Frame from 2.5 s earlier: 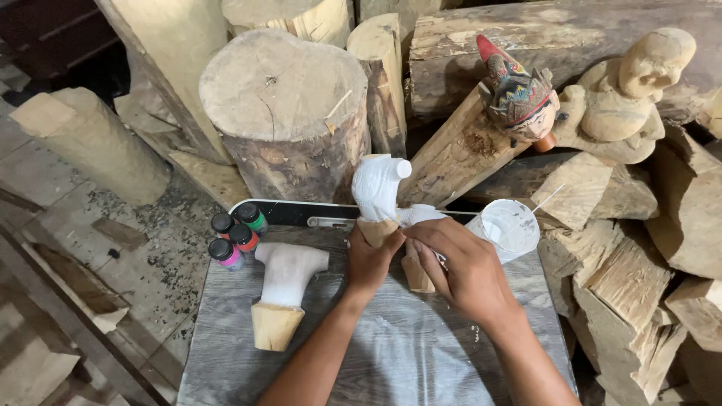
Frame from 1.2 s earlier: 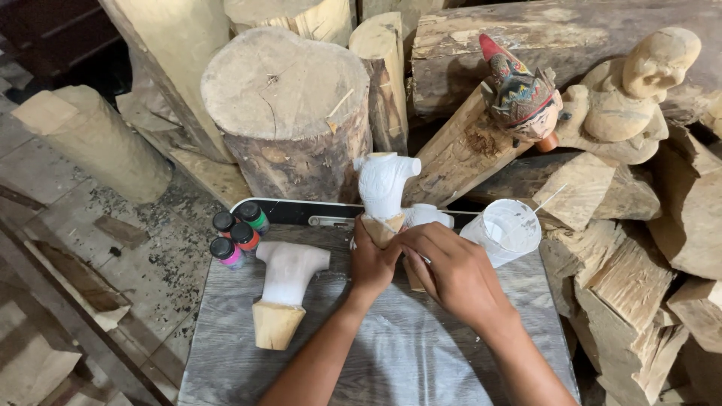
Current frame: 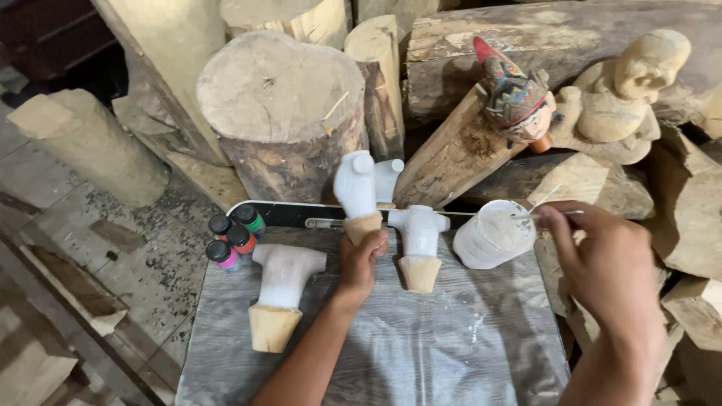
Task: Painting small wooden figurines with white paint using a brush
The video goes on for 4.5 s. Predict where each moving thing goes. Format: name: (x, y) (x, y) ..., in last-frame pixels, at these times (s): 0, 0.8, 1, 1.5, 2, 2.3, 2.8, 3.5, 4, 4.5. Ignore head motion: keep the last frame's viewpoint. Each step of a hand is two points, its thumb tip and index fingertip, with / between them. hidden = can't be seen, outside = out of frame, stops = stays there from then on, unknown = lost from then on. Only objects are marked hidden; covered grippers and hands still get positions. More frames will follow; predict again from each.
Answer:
white-painted wooden torso figurine: (359, 196) (374, 200) (374, 203) (383, 207) stops
thin white paintbrush: (547, 214) (565, 200) (574, 195) (429, 233) (423, 233) (431, 228) (433, 229) (447, 226) (450, 226) (468, 210)
left hand: (384, 232)/(377, 238) (396, 239)/(395, 240) (391, 241)/(396, 237) (395, 251)/(401, 236) (395, 250)/(402, 234) (396, 252)/(401, 236) (396, 251)/(402, 235) (395, 252)/(401, 236) stops
right hand: (543, 214)/(547, 219) (569, 186)/(562, 199) (601, 181)/(578, 188) (438, 234)/(423, 234) (431, 238)/(415, 233) (440, 231)/(421, 219) (442, 234)/(421, 222) (457, 230)/(433, 218) (463, 225)/(438, 221) (491, 213)/(465, 209)

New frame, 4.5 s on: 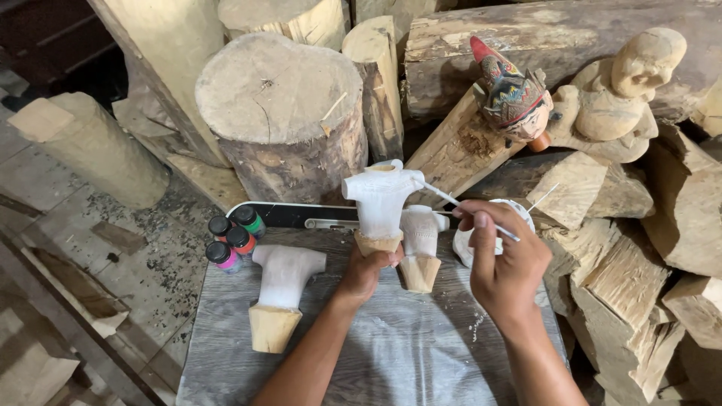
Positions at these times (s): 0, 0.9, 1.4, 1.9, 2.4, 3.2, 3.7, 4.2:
white-painted wooden torso figurine: (380, 210) (379, 208) (377, 206) (374, 206) (371, 205) (365, 206) stops
thin white paintbrush: (466, 210) (426, 232) (418, 235) (425, 227) (428, 226) (421, 237) (424, 235) (428, 234)
left hand: (395, 256)/(401, 241) (394, 255)/(400, 239) (393, 249)/(397, 231) (388, 248)/(395, 231) (387, 248)/(397, 233) (381, 247)/(393, 233) stops
right hand: (489, 213)/(463, 209) (428, 237)/(417, 238) (421, 240)/(407, 235) (432, 232)/(412, 225) (435, 231)/(416, 224) (432, 236)/(414, 236) (432, 235)/(415, 233) (437, 231)/(416, 230)

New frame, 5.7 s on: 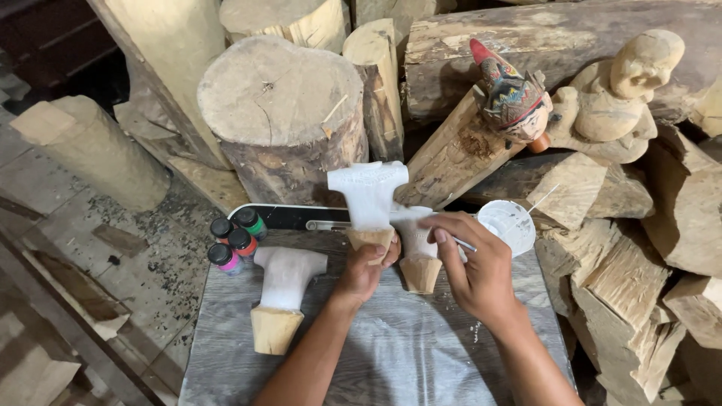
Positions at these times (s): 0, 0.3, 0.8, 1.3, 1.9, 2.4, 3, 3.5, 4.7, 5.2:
white-painted wooden torso figurine: (369, 206) (371, 208) (375, 208) (376, 208) (376, 208) (376, 209) (376, 209) (376, 209) (381, 211) (385, 212)
thin white paintbrush: (434, 228) (429, 226) (418, 224) (415, 231) (413, 245) (416, 243) (416, 249) (435, 224) (423, 232) (427, 233)
left hand: (383, 251)/(394, 241) (387, 251)/(397, 242) (390, 251)/(398, 238) (391, 250)/(398, 239) (392, 250)/(399, 241) (391, 251)/(396, 239) (390, 251)/(395, 243) (392, 253)/(400, 240) (394, 254)/(401, 245) (397, 257)/(402, 246)
right hand: (439, 229)/(417, 222) (436, 230)/(416, 220) (425, 235)/(407, 223) (420, 239)/(406, 233) (416, 246)/(404, 246) (421, 244)/(408, 245) (418, 248)/(405, 252) (442, 229)/(422, 219) (427, 238)/(408, 224) (430, 237)/(412, 222)

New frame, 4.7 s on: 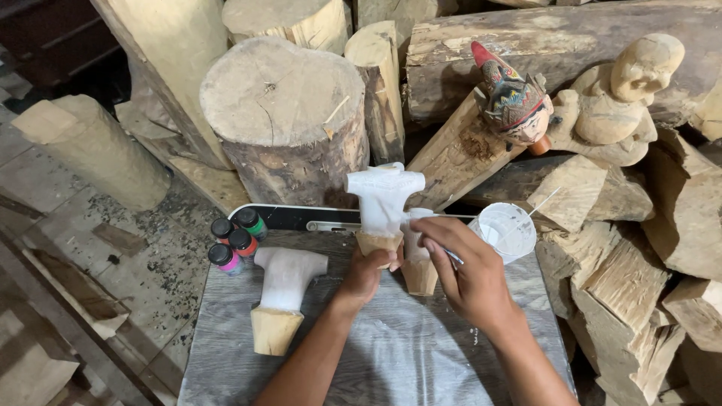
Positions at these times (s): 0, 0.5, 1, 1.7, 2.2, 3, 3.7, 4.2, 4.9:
thin white paintbrush: (425, 233) (430, 234) (431, 228) (420, 245) (420, 247) (437, 242) (444, 241) (435, 244) (524, 214)
left hand: (395, 256)/(402, 246) (399, 258)/(404, 247) (405, 262)/(407, 250) (408, 261)/(401, 265) (407, 260)/(400, 264) (402, 259)/(406, 250) (404, 261)/(407, 248) (403, 260)/(405, 250) (399, 253)/(396, 248)
right hand: (429, 239)/(410, 225) (433, 239)/(414, 223) (445, 240)/(422, 222) (430, 259)/(415, 245) (430, 256)/(416, 245) (445, 243)/(421, 237) (450, 241)/(428, 232) (437, 246)/(418, 239) (512, 214)/(506, 229)

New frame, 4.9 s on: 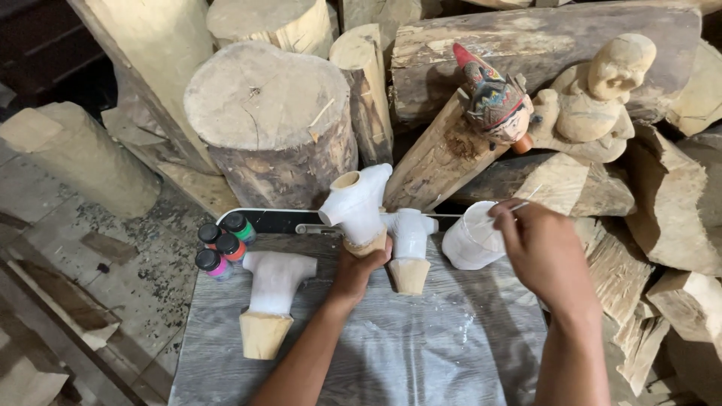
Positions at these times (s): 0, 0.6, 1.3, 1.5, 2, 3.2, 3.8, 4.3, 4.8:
thin white paintbrush: (508, 211) (529, 198) (406, 241) (405, 236) (411, 238) (417, 238) (425, 232) (436, 224) (424, 236)
left hand: (388, 252)/(385, 248) (397, 256)/(387, 248) (398, 251)/(390, 238) (399, 252)/(392, 241) (405, 252)/(394, 239) (403, 255)/(395, 241) stops
right hand: (496, 211)/(492, 227) (520, 189)/(535, 231) (407, 240)/(397, 237) (408, 239)/(397, 237) (410, 242)/(400, 236) (414, 242)/(405, 238) (425, 238)/(411, 234) (436, 229)/(426, 223) (423, 238)/(413, 234)

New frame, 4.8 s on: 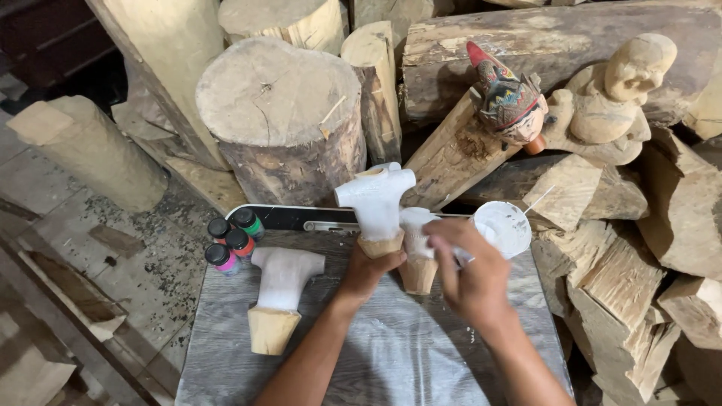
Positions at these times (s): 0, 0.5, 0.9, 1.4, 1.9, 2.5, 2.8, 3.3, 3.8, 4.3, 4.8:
white-painted wooden torso figurine: (377, 211) (376, 210) (373, 210) (374, 209) (374, 210) (373, 209) (372, 209) (366, 211) (365, 210) (359, 215) (363, 220)
thin white paintbrush: (434, 235) (420, 237) (416, 246) (430, 239) (429, 244) (431, 242) (435, 238) (438, 226) (455, 214) (506, 217) (548, 196)
left hand: (411, 257)/(400, 239) (409, 254)/(401, 242) (408, 254)/(398, 240) (404, 253)/(396, 243) (404, 253)/(396, 241) (405, 253)/(396, 240) (405, 254)/(396, 238) (401, 254)/(395, 236) (400, 253)/(395, 236) (388, 241)/(379, 231) (392, 235)/(355, 204)
right hand: (433, 237)/(423, 233) (419, 241)/(409, 238) (412, 246)/(403, 246) (431, 238)/(415, 235) (433, 240)/(419, 244) (436, 239)/(422, 242) (440, 231)/(422, 230) (443, 228)/(421, 223) (465, 223)/(449, 217) (496, 220)/(501, 235) (567, 186)/(544, 192)

